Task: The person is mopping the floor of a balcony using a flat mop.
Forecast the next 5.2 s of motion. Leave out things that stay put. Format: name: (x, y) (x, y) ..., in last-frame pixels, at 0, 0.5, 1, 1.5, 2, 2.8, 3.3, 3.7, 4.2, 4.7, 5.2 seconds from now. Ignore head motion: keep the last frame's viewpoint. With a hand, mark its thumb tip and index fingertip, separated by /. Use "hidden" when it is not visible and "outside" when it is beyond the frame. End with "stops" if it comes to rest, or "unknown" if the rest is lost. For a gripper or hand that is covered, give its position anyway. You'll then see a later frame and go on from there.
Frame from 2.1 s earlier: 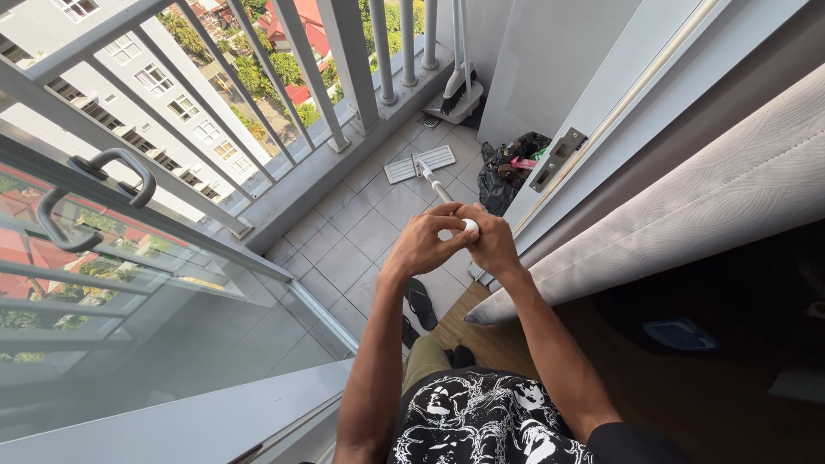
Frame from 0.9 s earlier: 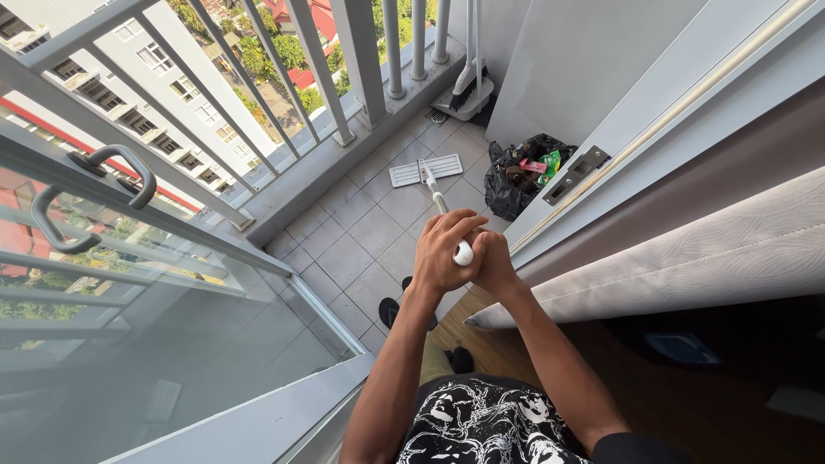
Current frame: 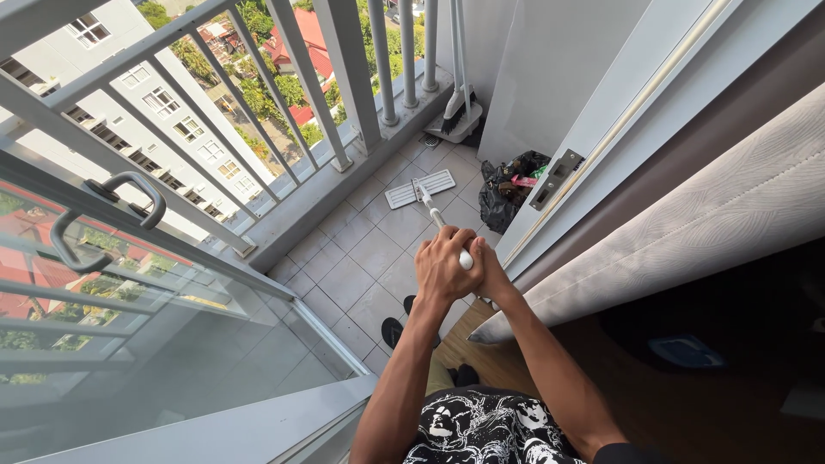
left hand: (480, 243)/(474, 239) (486, 248)/(490, 238) (473, 240)/(479, 231) (469, 254)/(469, 245) (473, 244)/(478, 237) (465, 251)/(467, 243) (472, 256)/(473, 249) (480, 254)/(479, 241) (465, 239)/(466, 229) (466, 250)/(465, 239) (481, 252)/(471, 236)
right hand: (451, 261)/(454, 248) (459, 273)/(468, 262) (453, 264)/(458, 252) (445, 267)/(450, 249) (453, 265)/(459, 232) (446, 267)/(450, 251) (454, 272)/(459, 259) (453, 268)/(461, 255) (440, 254)/(446, 244) (443, 260)/(449, 249) (456, 263)/(465, 256)

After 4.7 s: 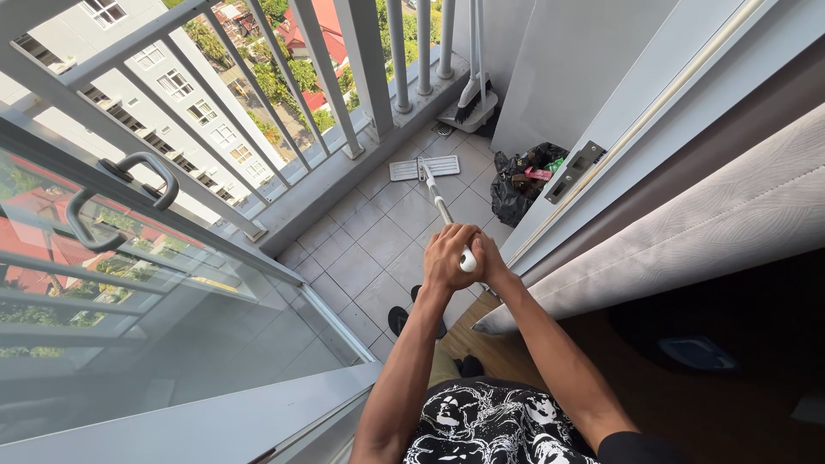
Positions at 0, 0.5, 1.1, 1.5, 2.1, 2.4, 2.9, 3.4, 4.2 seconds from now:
white flat mop: (436, 195) (441, 216) (437, 209) (436, 198) (436, 213) (436, 218) (430, 206) (429, 198) (433, 211)
left hand: (478, 245)/(478, 233) (495, 247)/(485, 231) (485, 232)/(486, 223) (479, 237)/(479, 223) (485, 254)/(482, 243) (488, 256)/(486, 240) (476, 249)/(474, 230) (471, 250)/(471, 235) (481, 246)/(480, 228)
right hand: (454, 253)/(460, 242) (467, 257)/(477, 250) (465, 241)/(472, 230) (444, 241)/(450, 204) (462, 258)/(468, 252) (463, 265)/(472, 262) (453, 251)/(451, 245) (455, 252)/(460, 246) (457, 253)/(462, 246)

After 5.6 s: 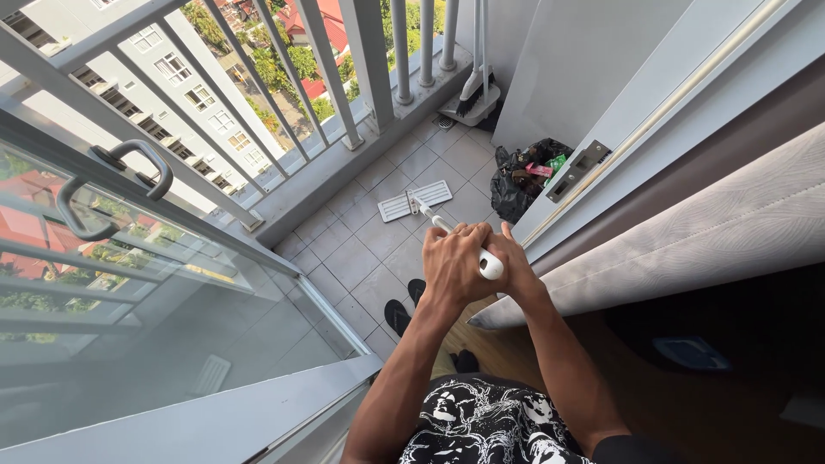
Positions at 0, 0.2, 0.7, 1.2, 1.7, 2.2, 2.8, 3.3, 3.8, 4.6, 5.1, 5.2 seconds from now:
white flat mop: (431, 215) (429, 213) (423, 198) (422, 192) (419, 213) (411, 208) (412, 193) (413, 200) (413, 210) (413, 197) (416, 196) (417, 204)
left hand: (497, 258)/(485, 240) (493, 255)/(485, 233) (477, 241)/(472, 224) (474, 252)/(470, 235) (481, 260)/(476, 238) (458, 246)/(460, 223) (458, 240)/(452, 214) (459, 245)/(452, 231) (455, 228)/(453, 217) (460, 238)/(451, 220) (462, 250)/(451, 236) (464, 245)/(451, 237)
right hand: (470, 259)/(473, 246) (469, 256)/(471, 252) (453, 245)/(456, 239) (452, 248)/(460, 244) (452, 261)/(461, 239) (426, 250)/(423, 227) (433, 246)/(435, 220) (441, 246)/(446, 232) (433, 245)/(442, 230) (439, 242)/(443, 225) (450, 242)/(453, 236) (452, 237)/(455, 230)

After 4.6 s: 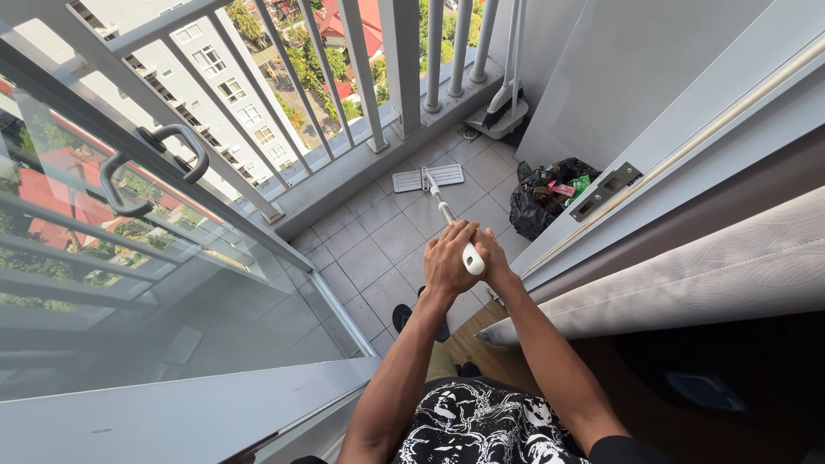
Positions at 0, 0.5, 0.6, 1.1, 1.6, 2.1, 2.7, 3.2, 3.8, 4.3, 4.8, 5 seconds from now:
white flat mop: (440, 201) (442, 201) (442, 208) (443, 221) (441, 211) (442, 197) (444, 225) (442, 220) (447, 197) (444, 209) stops
left hand: (484, 246)/(476, 228) (483, 258)/(474, 243) (486, 254)/(474, 244) (500, 246)/(482, 236) (492, 244)/(483, 228) (482, 262)/(474, 236) (504, 260)/(481, 254) (503, 250)/(490, 230) (482, 256)/(476, 234) (483, 250)/(474, 235) (499, 244)/(486, 229) (491, 241)/(481, 227)
right hand: (459, 249)/(465, 232) (470, 250)/(473, 244) (473, 245)/(476, 239) (471, 247)/(477, 237) (457, 254)/(465, 247) (460, 256)/(460, 233) (474, 253)/(483, 250) (467, 257)/(477, 249) (468, 256)/(474, 242) stops

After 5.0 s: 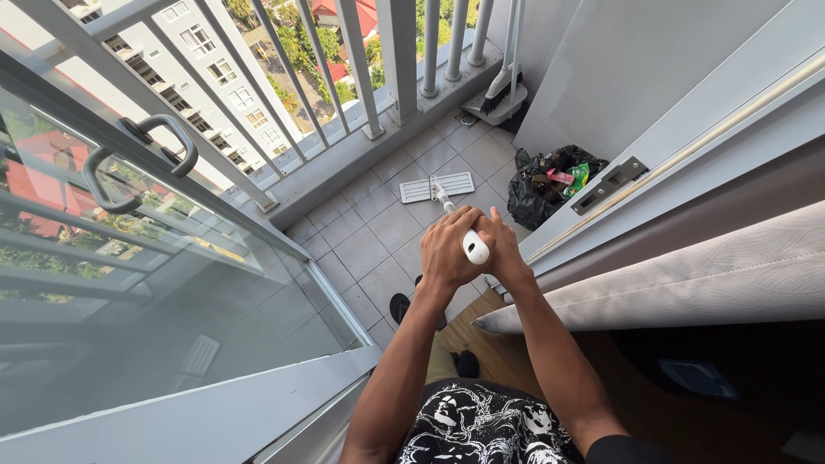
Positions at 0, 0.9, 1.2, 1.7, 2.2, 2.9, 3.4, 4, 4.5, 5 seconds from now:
white flat mop: (446, 201) (450, 213) (456, 211) (451, 203) (450, 187) (453, 213) (447, 198) (448, 184) (448, 190) (450, 211)
left hand: (491, 236)/(480, 221) (495, 251)/(476, 242) (506, 244)/(497, 226) (492, 238)/(492, 217) (480, 243)/(478, 219) (499, 247)/(495, 238) (492, 245)/(480, 233) (478, 231)/(469, 214) (482, 234)/(477, 228) (494, 255)/(483, 243)
right hand: (461, 242)/(471, 227) (474, 242)/(480, 233) (475, 246)/(484, 234) (462, 250)/(472, 244) (465, 243)/(471, 231) (496, 259)/(489, 240) (471, 230)/(445, 220) (452, 227)/(434, 222) (458, 237)/(453, 217) (461, 254)/(460, 220)

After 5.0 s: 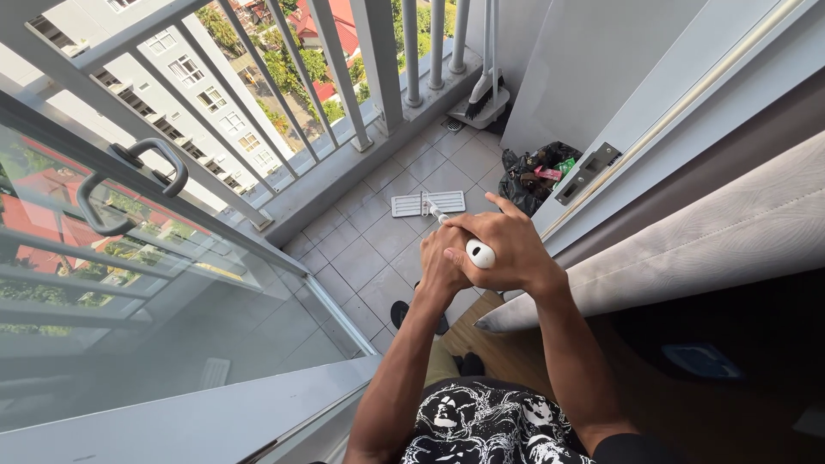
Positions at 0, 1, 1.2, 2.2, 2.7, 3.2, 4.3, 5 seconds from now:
white flat mop: (438, 214) (437, 185) (440, 190) (439, 205) (436, 185) (439, 197) (435, 185) (432, 205)
left hand: (486, 254)/(475, 243) (474, 244)/(463, 221) (480, 251)/(468, 225) (487, 245)/(470, 219) (474, 244)/(461, 227) (468, 248)/(458, 248) (458, 236)/(446, 227) (471, 234)/(459, 238)
right hand: (450, 255)/(448, 222) (447, 241)/(438, 227) (453, 250)/(444, 236) (458, 251)/(442, 233) (447, 244)/(439, 230) (446, 248)/(444, 235) (436, 242)/(431, 232) (443, 227)/(437, 221)

